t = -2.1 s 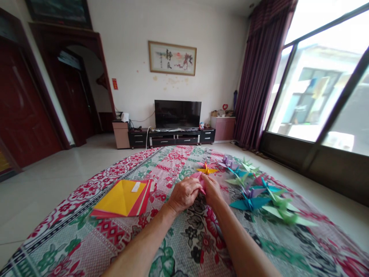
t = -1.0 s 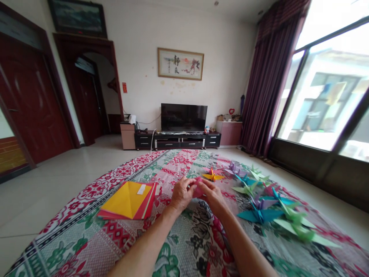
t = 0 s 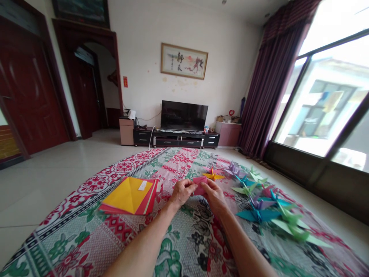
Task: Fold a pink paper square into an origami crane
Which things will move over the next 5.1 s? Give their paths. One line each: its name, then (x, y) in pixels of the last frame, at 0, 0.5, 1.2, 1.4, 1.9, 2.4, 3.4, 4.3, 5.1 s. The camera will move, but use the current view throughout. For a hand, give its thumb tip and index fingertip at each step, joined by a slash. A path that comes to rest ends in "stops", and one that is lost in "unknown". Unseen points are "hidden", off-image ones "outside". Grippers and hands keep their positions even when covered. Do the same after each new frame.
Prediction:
pink origami paper: (199, 185) (199, 189) (200, 185) (196, 185) (199, 181) (190, 177) (192, 182) (193, 185) (195, 189)
left hand: (197, 185)/(196, 188) (195, 187)/(195, 191) (191, 178)/(193, 180) (196, 186)/(196, 179) (196, 182)/(196, 178) (191, 179)/(193, 181) (193, 179)/(192, 181) (195, 182)/(194, 184) (199, 187)/(199, 184)
right hand: (202, 182)/(199, 180) (204, 181)/(201, 185) (202, 184)/(201, 179) (199, 185)/(199, 178) (198, 184)/(200, 175) (197, 192)/(190, 182) (200, 183)/(200, 176) (199, 186)/(198, 183) (202, 188)/(199, 186)

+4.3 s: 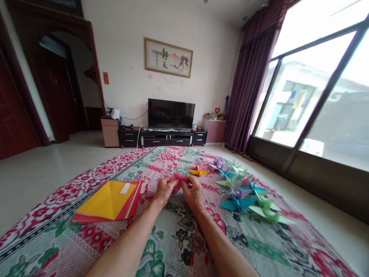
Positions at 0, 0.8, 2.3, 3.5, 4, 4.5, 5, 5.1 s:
right hand: (184, 182)/(183, 180) (187, 184)/(184, 182) (189, 180)/(188, 179) (191, 179)/(188, 177) (194, 181)/(190, 179) (194, 182)/(191, 181) (192, 181)/(190, 180) (193, 179)/(191, 175)

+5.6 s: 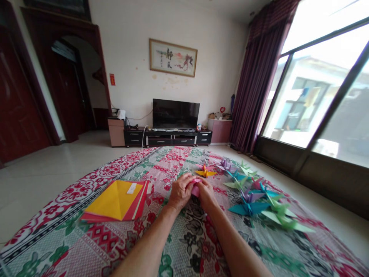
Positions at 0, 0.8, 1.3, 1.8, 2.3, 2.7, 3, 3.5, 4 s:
pink origami paper: (195, 188) (197, 185) (195, 186) (194, 186) (190, 182) (188, 181) (186, 182) stops
left hand: (195, 183)/(197, 176) (193, 183)/(197, 178) (190, 182)/(195, 177) (188, 181)/(192, 179) (184, 178)/(186, 184) (184, 176)/(184, 183) stops
right hand: (194, 181)/(192, 176) (196, 181)/(194, 177) (198, 180)/(195, 179) (199, 177)/(196, 177) (193, 181)/(192, 176) (193, 183)/(191, 177) (193, 185)/(188, 178) (191, 187)/(185, 175) (191, 188)/(184, 173)

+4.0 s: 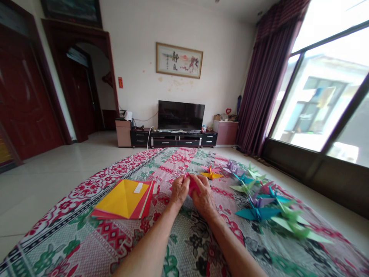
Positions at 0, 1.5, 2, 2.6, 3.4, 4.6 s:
pink origami paper: (194, 186) (198, 197) (196, 191) (194, 181) (202, 179) (196, 182)
left hand: (188, 177)/(189, 184) (200, 184)/(201, 191) (195, 180)/(196, 185) (187, 172)/(189, 177) (197, 182)/(198, 184) (192, 178)/(194, 180)
right hand: (197, 190)/(190, 175) (200, 181)/(196, 180) (202, 177)/(198, 175) (193, 184)/(194, 174) (198, 179)/(198, 180) (194, 189)/(193, 185)

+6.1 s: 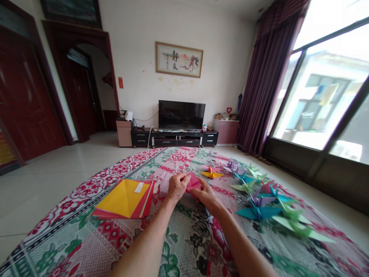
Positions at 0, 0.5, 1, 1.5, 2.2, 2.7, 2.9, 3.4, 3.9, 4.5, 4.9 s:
pink origami paper: (193, 182) (196, 179) (196, 181) (199, 181) (197, 183) (197, 185) (198, 183) (191, 174) (194, 175) (194, 183) (195, 186)
left hand: (190, 176)/(192, 178) (191, 180)/(193, 183) (189, 181)/(192, 177) (187, 179)/(190, 175) (190, 182)/(193, 180) (194, 181)/(193, 176) (194, 182)/(193, 177) (189, 178)/(188, 178) (194, 180)/(193, 180) stops
right hand: (191, 189)/(193, 177) (194, 185)/(194, 179) (191, 186)/(194, 176) (195, 184)/(197, 178) (194, 183)/(199, 174) (196, 187)/(195, 175) (196, 186)/(196, 175) (202, 176)/(199, 175) (195, 180)/(195, 177) (197, 180)/(194, 182) (202, 177)/(197, 179)

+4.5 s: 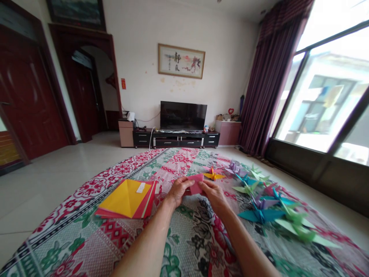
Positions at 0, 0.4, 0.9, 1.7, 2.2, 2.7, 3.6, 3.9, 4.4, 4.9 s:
left hand: (196, 181)/(196, 179) (195, 182)/(196, 182) (193, 180)/(193, 181) (200, 190)/(200, 189) (199, 186)/(198, 186) (192, 178)/(193, 172) (192, 180)/(195, 175) (193, 180)/(194, 179) (194, 183)/(194, 182) (196, 183)/(200, 182)

